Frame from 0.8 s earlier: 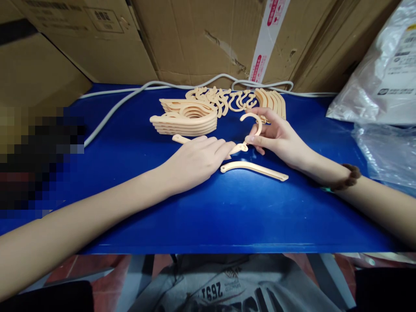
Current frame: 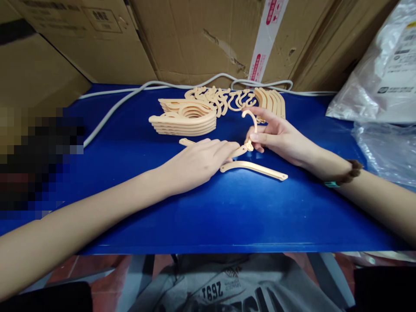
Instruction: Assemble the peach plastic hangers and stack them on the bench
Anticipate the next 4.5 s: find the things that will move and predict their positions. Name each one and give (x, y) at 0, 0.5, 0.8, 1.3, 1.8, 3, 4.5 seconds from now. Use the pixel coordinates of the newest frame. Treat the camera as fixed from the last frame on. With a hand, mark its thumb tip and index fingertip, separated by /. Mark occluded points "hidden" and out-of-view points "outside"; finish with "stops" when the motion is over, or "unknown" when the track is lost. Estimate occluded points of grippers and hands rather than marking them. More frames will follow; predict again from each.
peach plastic hanger hook: (255, 124) (256, 125) (255, 125) (255, 125) (255, 126) (258, 124) (253, 133)
peach plastic hanger arm: (214, 153) (212, 153) (213, 153) (213, 154) (213, 153) (209, 151) (204, 153)
right hand: (249, 139)/(240, 112) (246, 139)/(240, 111) (247, 140)/(238, 115) (248, 140)/(240, 113) (248, 141)/(240, 113) (244, 140)/(242, 110) (238, 150)/(239, 124)

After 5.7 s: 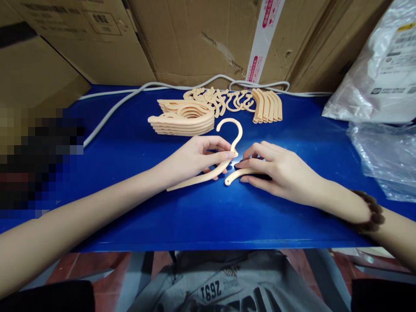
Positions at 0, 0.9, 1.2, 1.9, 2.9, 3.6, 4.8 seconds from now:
peach plastic hanger arm: (252, 172) (251, 168) (254, 170) (254, 168) (256, 164) (255, 166) (257, 175)
right hand: (244, 179)/(236, 171) (248, 164)/(249, 168) (245, 178)/(246, 167) (248, 171)/(248, 168) (248, 168)/(251, 164) (247, 170)/(250, 167) (249, 179)/(243, 181)

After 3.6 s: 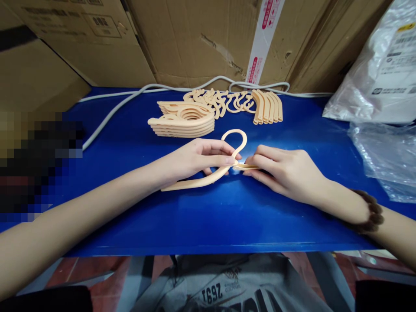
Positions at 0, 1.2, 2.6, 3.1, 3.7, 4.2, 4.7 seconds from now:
peach plastic hanger hook: (244, 139) (244, 138) (243, 135) (244, 140) (250, 147) (253, 147) (252, 145)
peach plastic hanger arm: (198, 183) (202, 183) (203, 181) (203, 181) (200, 164) stops
peach plastic hanger arm: (256, 167) (258, 177) (259, 176) (258, 175) (259, 171) (260, 168) (258, 164)
left hand: (239, 160)/(239, 160) (238, 165)/(238, 165) (238, 159)/(240, 159) (239, 158)/(242, 161) (232, 168)/(226, 166) (235, 169)/(226, 166) (235, 171)/(225, 168)
right hand: (248, 172)/(251, 168) (250, 180)/(244, 182) (245, 174)/(250, 184) (246, 173)/(253, 184) (246, 170)/(246, 175) (246, 173)/(254, 171) (247, 173)/(251, 168)

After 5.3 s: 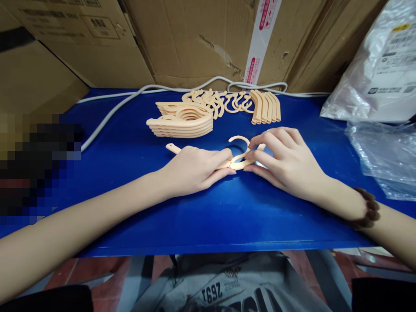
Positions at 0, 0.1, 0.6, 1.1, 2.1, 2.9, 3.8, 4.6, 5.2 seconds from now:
peach plastic hanger hook: (247, 143) (247, 144) (248, 146) (250, 145) (244, 140) (248, 141) (248, 151) stops
peach plastic hanger arm: (198, 160) (198, 160) (200, 162) (201, 164) (232, 179) (241, 171) (248, 164) stops
peach plastic hanger arm: (253, 157) (253, 157) (254, 158) (255, 152) (251, 139) (252, 133) (249, 144) stops
left hand: (234, 170)/(225, 166) (234, 170)/(225, 166) (234, 168)/(224, 165) (236, 173)/(226, 171) (237, 177)/(228, 173) (236, 172)/(228, 168) (228, 162)/(233, 158) (229, 162)/(230, 159) (230, 162)/(230, 160)
right hand: (247, 166)/(249, 158) (248, 165)/(250, 157) (249, 164)/(250, 157) (251, 166)/(251, 162) (262, 152)/(250, 152) (264, 147)/(258, 148) (265, 147)/(261, 149) stops

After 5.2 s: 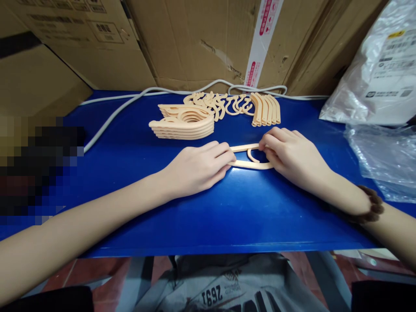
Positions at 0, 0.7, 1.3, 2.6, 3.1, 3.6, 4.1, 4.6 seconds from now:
small peach plastic clip: hidden hidden hidden hidden hidden (251, 109) (249, 124) (235, 145)
small peach plastic clip: hidden hidden hidden hidden hidden (226, 106) (232, 126) (240, 141)
left hand: (230, 164)/(231, 162) (231, 165)/(231, 163) (231, 165)/(231, 164) (231, 166)/(230, 164) (231, 166)/(230, 164) (231, 165)/(231, 164) (233, 170)/(241, 166) (223, 145)/(232, 134)
right hand: (267, 148)/(262, 152) (262, 122)/(260, 121) (219, 113)/(223, 106) (223, 108)/(223, 103) (217, 108)/(222, 99) (249, 111)/(246, 111) (257, 130)/(259, 131) (251, 144)/(248, 148)

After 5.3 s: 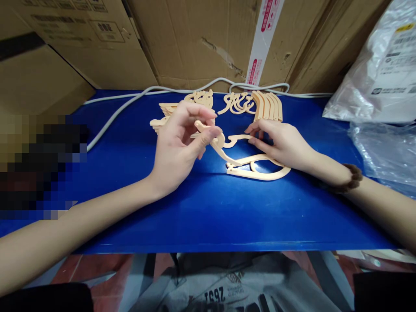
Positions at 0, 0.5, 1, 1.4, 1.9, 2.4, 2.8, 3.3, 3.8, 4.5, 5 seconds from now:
peach plastic hanger hook: (252, 164) (252, 164) (248, 162) (245, 160) (241, 158) (244, 157) (245, 156) (248, 154) (250, 148) (252, 148) (263, 136)
peach plastic hanger arm: (257, 175) (257, 175) (253, 176) (249, 178) (247, 182) (247, 187) (247, 185) (250, 180) (251, 172) (251, 170) (258, 159)
peach plastic hanger arm: (257, 158) (257, 158) (251, 160) (246, 155) (246, 150) (249, 148) (250, 146) (252, 145) (255, 139) (258, 138) (270, 123)
small peach plastic clip: (218, 146) (210, 162) (215, 155) (218, 160) (215, 155) (210, 150) (209, 148) (210, 150) (219, 158) (221, 156) (222, 154)
left hand: (223, 126)/(215, 121) (226, 120)/(217, 141) (227, 157)/(217, 163) (228, 160)/(226, 156) (230, 156)/(225, 153) (232, 153)/(228, 149) (232, 148)/(220, 151) (231, 150)/(226, 148) (231, 160)/(230, 144) (225, 143)/(233, 138) (232, 161)/(232, 142)
right hand: (250, 140)/(247, 135) (253, 152)/(256, 154) (241, 176)/(247, 173) (234, 178)/(239, 174) (236, 183)/(238, 177) (236, 188)/(233, 180) (236, 187)/(233, 179) (236, 186)/(244, 179) (238, 176)/(241, 170) (237, 175)/(238, 171) (246, 162)/(246, 160)

